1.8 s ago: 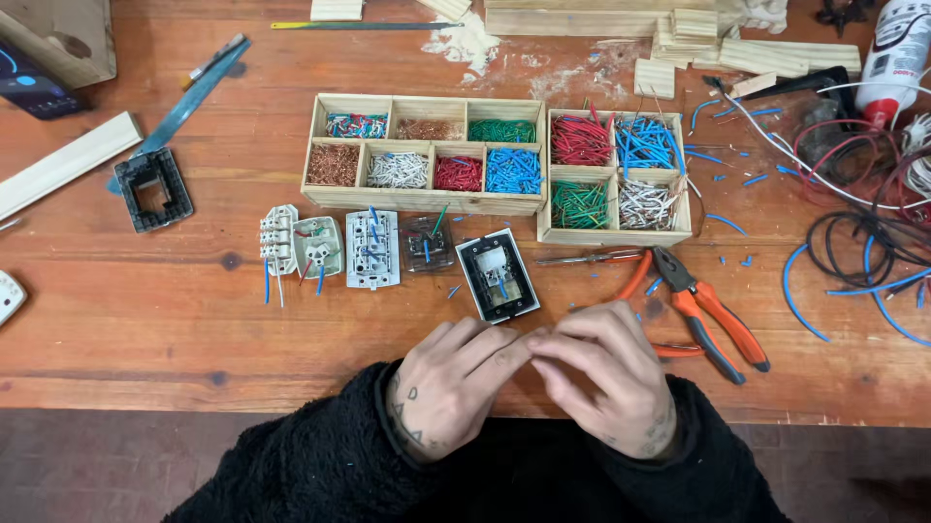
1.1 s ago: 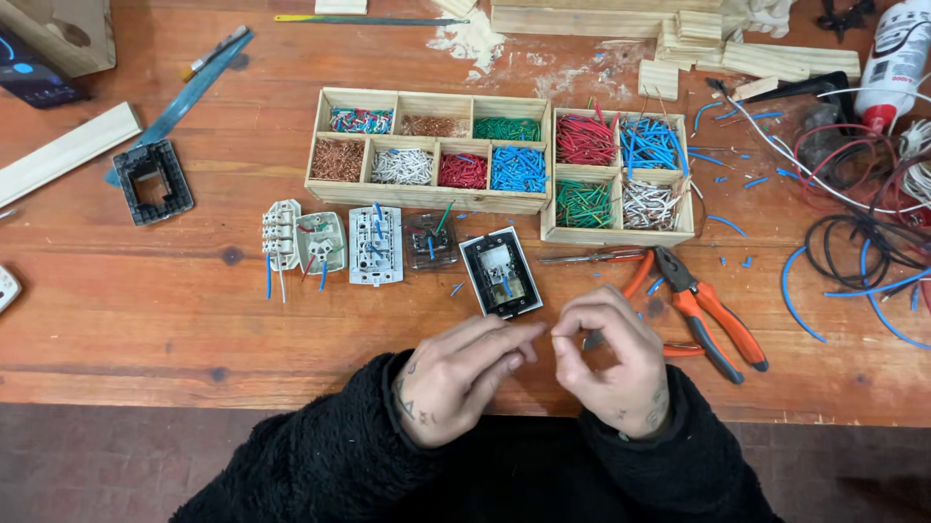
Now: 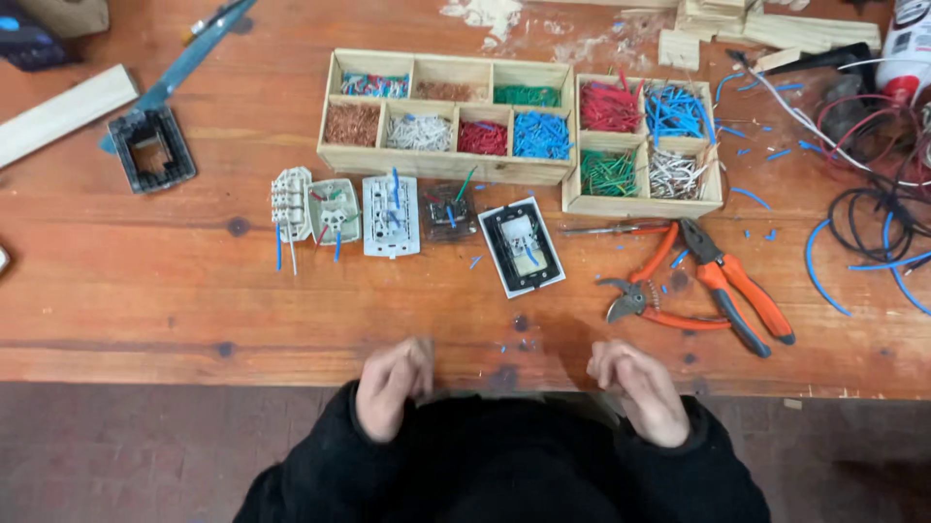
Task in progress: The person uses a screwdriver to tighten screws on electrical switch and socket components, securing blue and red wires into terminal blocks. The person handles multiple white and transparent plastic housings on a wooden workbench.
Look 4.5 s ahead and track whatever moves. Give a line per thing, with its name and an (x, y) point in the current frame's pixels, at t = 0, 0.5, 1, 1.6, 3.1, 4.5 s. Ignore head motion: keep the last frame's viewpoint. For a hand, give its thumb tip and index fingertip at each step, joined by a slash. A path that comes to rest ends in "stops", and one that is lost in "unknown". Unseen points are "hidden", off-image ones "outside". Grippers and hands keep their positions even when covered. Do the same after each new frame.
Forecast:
black socket with white faceplate: (521, 247) (521, 247) (524, 241) (513, 267) (500, 285) (492, 284)
orange-handled screwdriver: (617, 228) (617, 228) (617, 228) (616, 233) (580, 333) (572, 307)
short green wire piece: hidden hidden hidden hidden (505, 313) (497, 288)
left hand: (405, 363)/(425, 392) (414, 340)/(436, 372) (528, 290)/(532, 275) (529, 302)/(493, 254) (500, 318)/(482, 263) (500, 308)/(475, 262)
right hand: (624, 362)/(608, 388) (578, 349)/(572, 372) (645, 305)/(643, 302) (624, 244)/(637, 229) (604, 336)/(603, 323) (593, 317)/(587, 310)

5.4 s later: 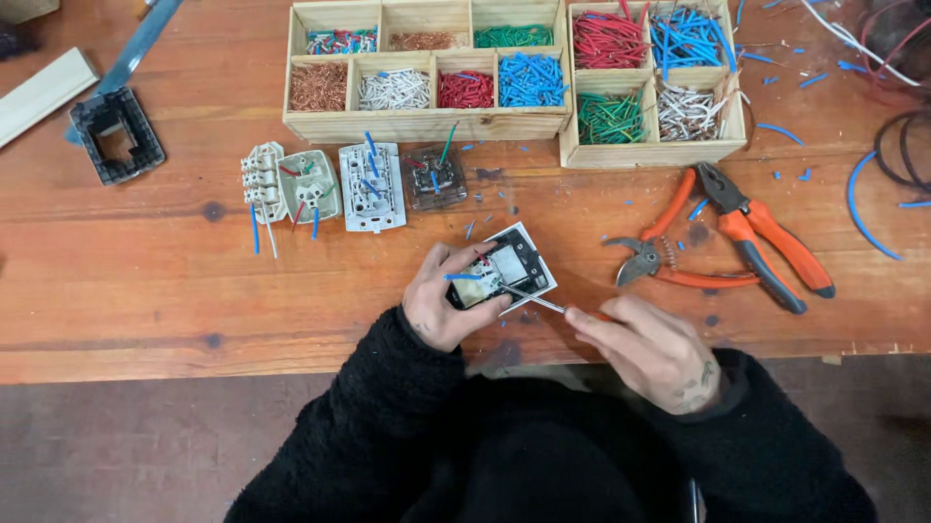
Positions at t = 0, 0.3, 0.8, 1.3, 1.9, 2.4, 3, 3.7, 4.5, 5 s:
short green wire piece: hidden hidden (497, 299) hidden hidden hidden hidden (490, 279) hidden hidden
left hand: (509, 302)/(488, 246) (515, 305)/(488, 241) (506, 299)/(482, 243) (505, 294)/(480, 239) (506, 295)/(480, 240) (501, 288)/(466, 231) stops
right hand: (587, 336)/(570, 317) (614, 331)/(586, 294) (562, 317)/(542, 311) (569, 330)/(544, 299) (563, 326)/(546, 299) (606, 299)/(560, 283) (597, 311)/(572, 284) (559, 317)/(554, 291) (577, 332)/(572, 300) (619, 287)/(564, 282)

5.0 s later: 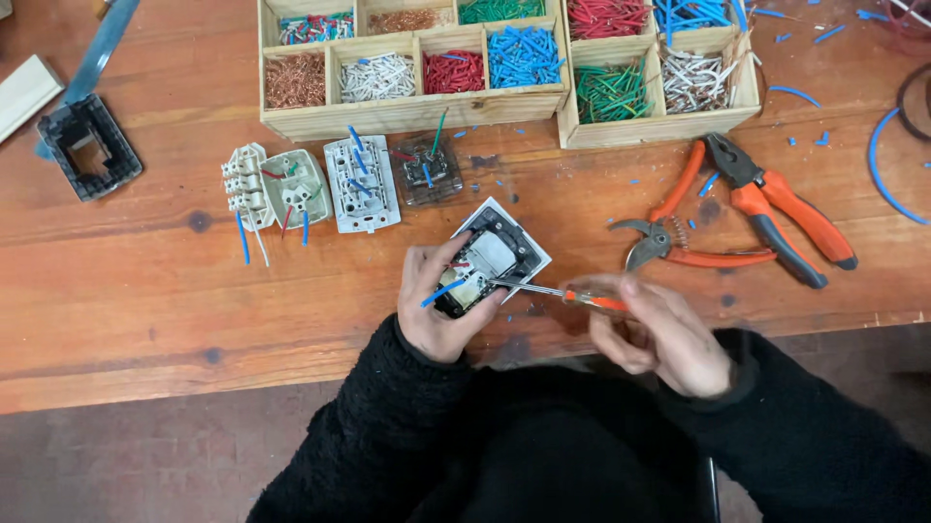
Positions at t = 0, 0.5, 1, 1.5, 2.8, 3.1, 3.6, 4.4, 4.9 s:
orange-handled screwdriver: (570, 296) (568, 309) (566, 321) (560, 310) (572, 311) (584, 279) (561, 305) (694, 212) (688, 161)
short green wire piece: hidden hidden hidden hidden hidden hidden (500, 272) (630, 142) hidden
right hand: (623, 284)/(565, 280) (591, 318)/(579, 287) (586, 325)/(555, 310) (560, 344)/(552, 288) (573, 327)/(552, 293) (613, 281)/(585, 261) (511, 275)/(504, 266) (666, 146)/(660, 147) (668, 196)/(675, 161)

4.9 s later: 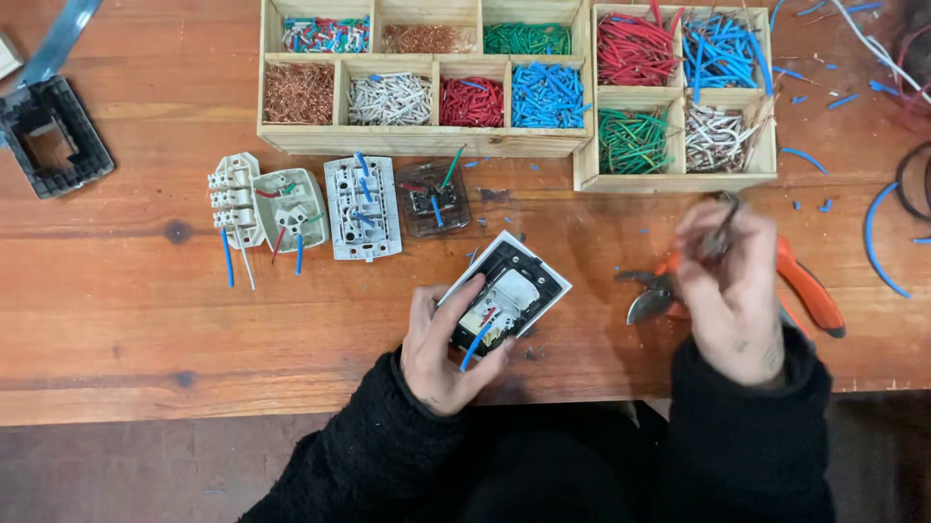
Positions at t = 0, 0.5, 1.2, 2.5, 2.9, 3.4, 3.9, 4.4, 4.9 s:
black socket with white faceplate: (502, 298) (498, 305) (499, 305) (507, 323) stops
orange-handled screwdriver: (716, 232) (615, 353) (596, 333) (585, 389) (571, 385) (581, 389) (577, 384) (579, 383) (555, 370)
left hand: (510, 341)/(476, 279) (502, 349)/(467, 285) (507, 341)/(475, 286) (514, 358)/(490, 291) (513, 354)/(494, 294) (514, 358)/(494, 295) (509, 349)/(487, 288) stops
right hand: (690, 263)/(703, 231) (623, 380)/(635, 352) (611, 339)/(619, 322) (596, 410)/(595, 380) (594, 384)/(554, 387) (579, 397)/(556, 365) (588, 396)/(559, 373) (590, 394)/(555, 369) (569, 367)/(534, 370)

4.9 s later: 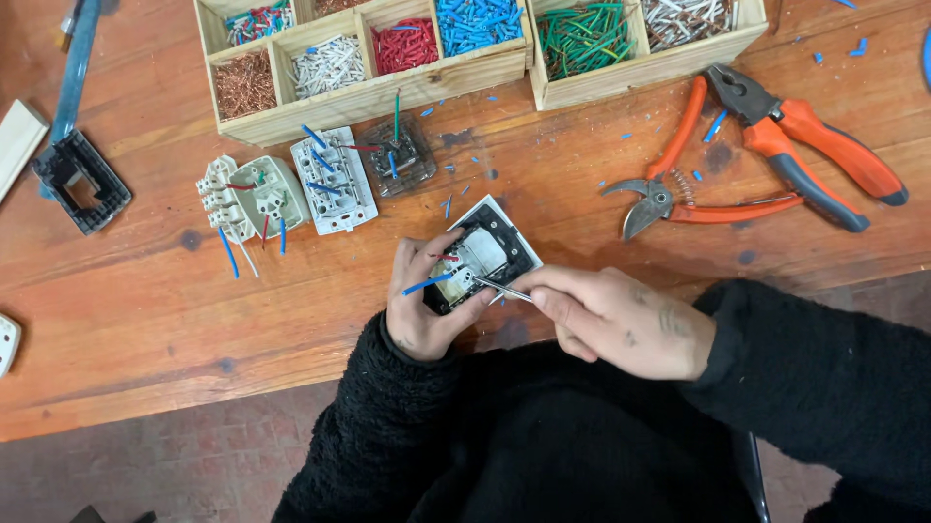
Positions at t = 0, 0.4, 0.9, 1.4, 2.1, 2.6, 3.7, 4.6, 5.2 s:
black socket with white faceplate: (480, 259) (479, 256) (478, 256) (474, 259) (484, 273) (483, 276) (482, 267) (476, 264) (457, 252)
orange-handled screwdriver: (532, 298) (560, 297) (547, 289) (575, 290) (549, 326) (563, 340) (545, 317) (539, 315) (533, 310)
left hand: (492, 290)/(453, 230) (492, 289)/(450, 231) (498, 280)/(457, 232) (500, 283)/(454, 243) (504, 303)/(473, 241) (508, 312)/(469, 248) (497, 296)/(468, 239) (496, 289)/(459, 236) (479, 279)/(434, 228)
right hand: (543, 291)/(515, 303) (555, 314)/(526, 286) (547, 301)/(539, 274) (587, 305)/(568, 280) (573, 323)/(511, 309) (564, 322)/(523, 320) (553, 324)/(510, 302) (547, 316)/(517, 293) (541, 328)/(536, 280)

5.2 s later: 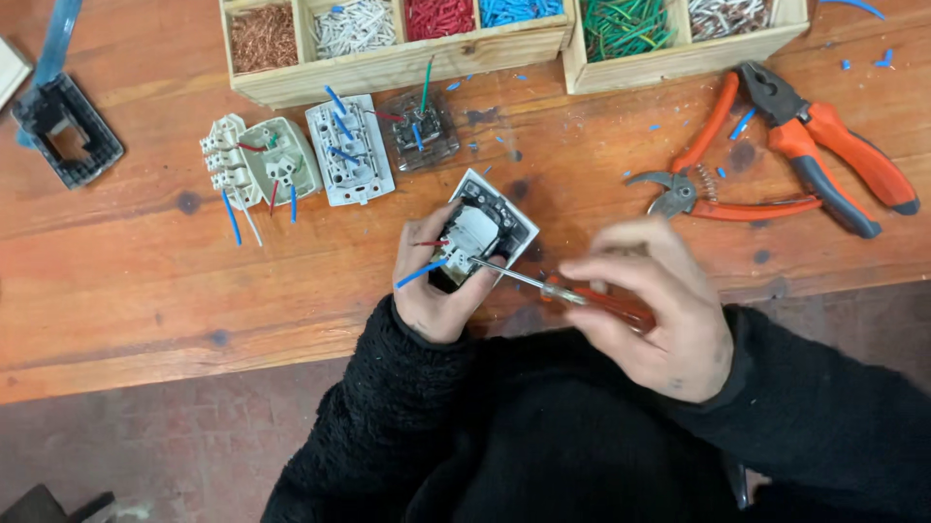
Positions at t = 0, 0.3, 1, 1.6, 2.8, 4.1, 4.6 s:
black socket with white faceplate: (477, 234) (476, 238) (466, 236) (467, 234) (458, 231) (454, 231) (465, 235)
orange-handled screwdriver: (564, 293) (565, 284) (542, 289) (550, 288) (558, 256) (564, 249) (566, 268)
left hand: (497, 263)/(455, 207) (498, 267)/(452, 210) (488, 263)/(443, 205) (492, 263)/(441, 205) (488, 254)/(428, 205) (487, 253)/(431, 204) (491, 264)/(437, 208)
right hand: (571, 312)/(570, 263) (581, 270)/(583, 302) (551, 305)/(542, 290) (555, 305)/(561, 267) (623, 255)/(607, 217) (583, 260)/(606, 243) (602, 282)/(582, 291)

